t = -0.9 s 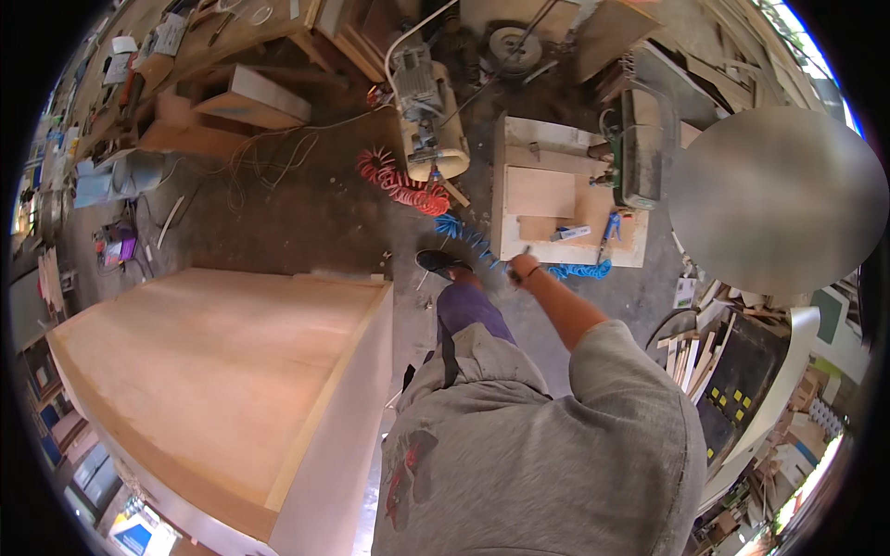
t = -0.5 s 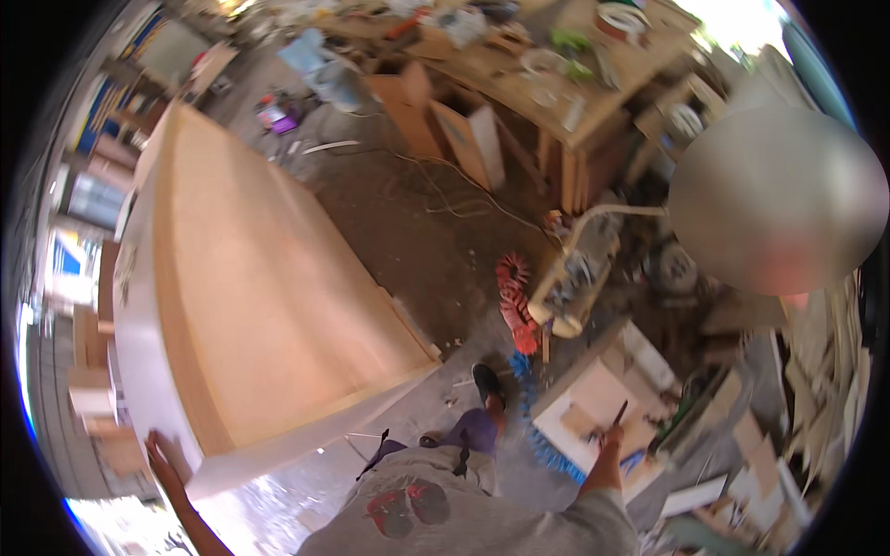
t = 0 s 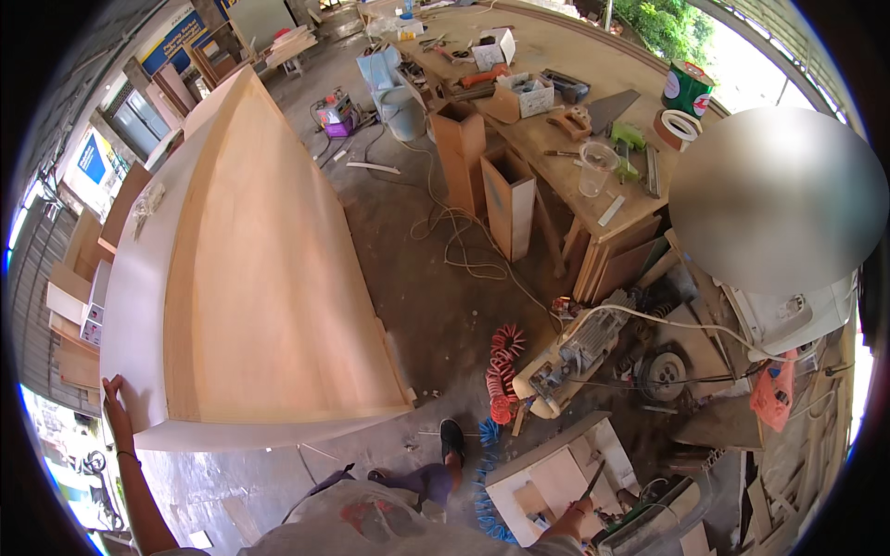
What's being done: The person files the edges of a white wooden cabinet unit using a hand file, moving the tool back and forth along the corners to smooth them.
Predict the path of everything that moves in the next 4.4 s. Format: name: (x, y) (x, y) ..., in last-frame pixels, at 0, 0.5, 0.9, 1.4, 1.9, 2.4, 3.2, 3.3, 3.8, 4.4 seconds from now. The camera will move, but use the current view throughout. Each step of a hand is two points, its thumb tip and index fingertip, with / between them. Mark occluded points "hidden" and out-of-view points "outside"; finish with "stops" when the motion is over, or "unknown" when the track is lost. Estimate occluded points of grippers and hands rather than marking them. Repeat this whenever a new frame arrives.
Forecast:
hand file with green handle: (592, 484) (584, 488) (553, 491) stops
small white cardboard box: (492, 51) (492, 51) (492, 51) (492, 51) (492, 51) (492, 51) (511, 56) (517, 49) (564, 53) hidden
left hand: (105, 374)/(118, 372) (105, 370)/(121, 372) (113, 368)/(129, 371) (115, 413)/(104, 395) (157, 438)/(157, 441) (266, 365)/(269, 365) (327, 294)/(324, 303) (345, 294)/(343, 304) (364, 320)/(368, 328) (407, 273)/(419, 289)
right hand: (584, 496)/(578, 499) (585, 510)/(579, 510) (516, 476)/(518, 470) (536, 458)/(541, 453) (520, 334)/(520, 328) (462, 127)/(460, 123) (514, 69)/(517, 59) (525, 60)/(530, 53) (559, 58)/(572, 57) (494, 66)/(502, 61)

